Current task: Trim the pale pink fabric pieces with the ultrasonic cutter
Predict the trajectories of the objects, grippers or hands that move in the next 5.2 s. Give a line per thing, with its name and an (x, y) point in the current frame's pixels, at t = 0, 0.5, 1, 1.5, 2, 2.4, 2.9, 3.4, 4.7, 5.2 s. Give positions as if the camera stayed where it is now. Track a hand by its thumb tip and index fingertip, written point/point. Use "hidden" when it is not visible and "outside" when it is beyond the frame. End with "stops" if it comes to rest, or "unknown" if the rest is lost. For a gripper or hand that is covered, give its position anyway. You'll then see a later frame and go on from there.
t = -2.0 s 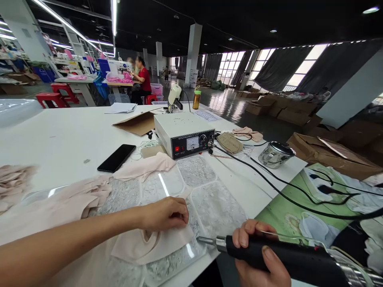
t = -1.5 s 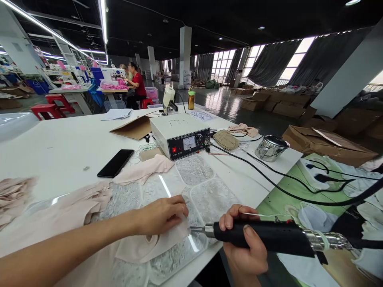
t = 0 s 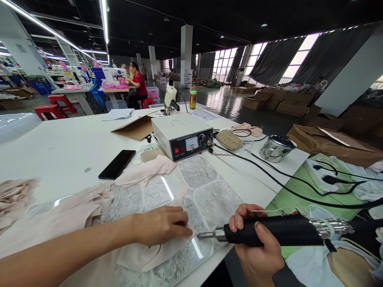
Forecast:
black handheld ultrasonic cutter: (274, 230) (269, 221) (281, 230) (279, 234) (280, 238) (278, 239) (274, 238) (272, 237) (289, 245) (283, 247)
pale pink fabric piece: (156, 250) (159, 248) (157, 250) (157, 250) (156, 250) (155, 250) (155, 251) (154, 252) (164, 243) (164, 243)
left hand: (182, 230)/(191, 235) (184, 231)/(195, 235) (183, 232)/(194, 235) (186, 233)/(196, 235) (188, 234)/(195, 235) (188, 235)/(194, 236) (188, 235)/(194, 236) (187, 236)/(194, 236) (180, 225)/(192, 229) (179, 226)/(192, 227)
right hand: (259, 224)/(251, 212) (253, 215)/(245, 205) (264, 223)/(255, 211) (260, 226)/(253, 214) (261, 227)/(252, 214) (263, 229)/(255, 216) (257, 225)/(250, 218) (255, 226)/(248, 219) (257, 230)/(253, 225) (257, 233)/(251, 225)

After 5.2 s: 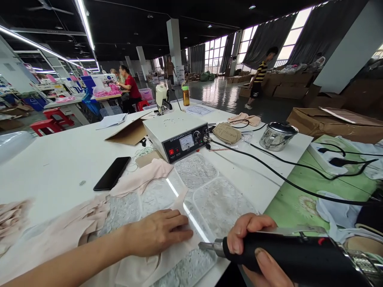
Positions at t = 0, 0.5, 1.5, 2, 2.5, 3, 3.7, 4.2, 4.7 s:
black handheld ultrasonic cutter: (290, 258) (276, 245) (259, 235) (254, 231) (271, 240) (295, 261) (271, 248) (255, 240) (252, 238)
pale pink fabric piece: (163, 257) (161, 258) (160, 255) (160, 254) (160, 256) outside (174, 280) stops
left hand: (178, 235)/(192, 235) (179, 237)/(192, 236) (178, 233)/(188, 231) (180, 233)/(188, 230) (179, 235)/(187, 229) (182, 264)/(190, 255) (181, 261)/(188, 252) (181, 261)/(188, 251) (179, 263)/(187, 252)
right hand: (260, 242)/(253, 232) (250, 233)/(245, 225) (235, 225)/(232, 218) (231, 221)/(229, 217) (242, 228)/(238, 220) (264, 245)/(256, 235) unknown

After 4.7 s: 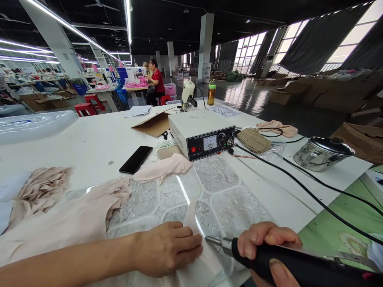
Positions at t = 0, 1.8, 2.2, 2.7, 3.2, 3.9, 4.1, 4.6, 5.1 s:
black handheld ultrasonic cutter: (296, 265) hidden hidden hidden (290, 263) (265, 226) stops
pale pink fabric piece: (187, 272) (176, 263) (175, 261) (175, 259) stops
left hand: (194, 260)/(202, 251) (187, 247)/(198, 237) (187, 246)/(196, 236) (187, 245)/(195, 234) (186, 246)/(195, 234) stops

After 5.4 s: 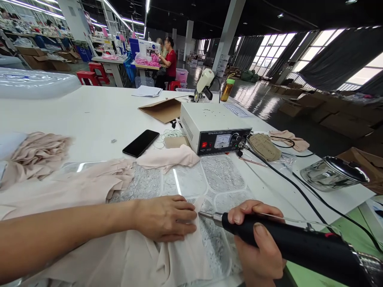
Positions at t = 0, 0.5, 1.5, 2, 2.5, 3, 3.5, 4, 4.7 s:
black handheld ultrasonic cutter: (287, 242) (295, 244) outside outside (304, 281) (293, 269) (302, 276) (291, 261) (323, 284)
pale pink fabric piece: (175, 250) (175, 250) (184, 249) (179, 249) (175, 253) (177, 251) (176, 249) (178, 248) (182, 244)
right hand: (254, 220)/(258, 214) (259, 221)/(261, 219) (290, 278)/(284, 262) (292, 285)/(283, 265) unknown

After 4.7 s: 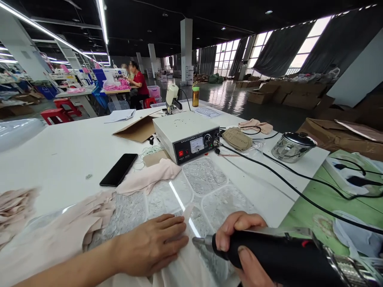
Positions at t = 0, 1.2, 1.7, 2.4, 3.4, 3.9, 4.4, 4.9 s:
black handheld ultrasonic cutter: (278, 257) (269, 256) (263, 248) (257, 238) (243, 234) (250, 235) (270, 244) (317, 259)
pale pink fabric piece: (174, 267) (171, 267) (170, 269) (168, 272) (168, 273) (169, 272) (166, 273) outside
left hand: (178, 257)/(191, 243) (178, 258)/(188, 241) (177, 257)/(187, 242) (177, 259)/(185, 245) (176, 261)/(184, 251) (177, 261)/(184, 251) (173, 265)/(186, 248) outside/(181, 278)
right hand: (242, 242)/(239, 233) (246, 254)/(244, 241) unknown

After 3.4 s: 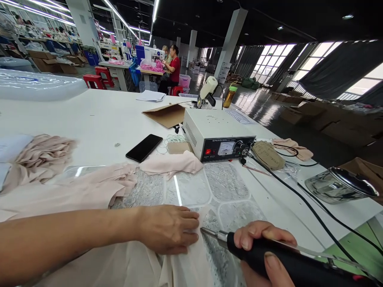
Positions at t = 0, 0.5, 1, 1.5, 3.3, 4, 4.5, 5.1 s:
black handheld ultrasonic cutter: (290, 265) (303, 272) outside outside outside stops
pale pink fabric piece: (178, 260) (178, 260) (178, 260) outside (166, 284) (169, 272) (170, 274) (172, 269)
left hand: (188, 252)/(196, 246) (188, 252)/(196, 246) (187, 256)/(200, 245) (173, 279)/(193, 272) (170, 257)/(169, 259) (191, 229)/(193, 232) (201, 231)/(200, 232) (200, 225)/(199, 228)
right hand: (269, 246)/(269, 240) (276, 253)/(272, 246) (300, 266)/(294, 256) outside/(345, 284) outside/(212, 282) (215, 286)/(201, 271) (216, 284)/(201, 272) (211, 245)/(204, 245)

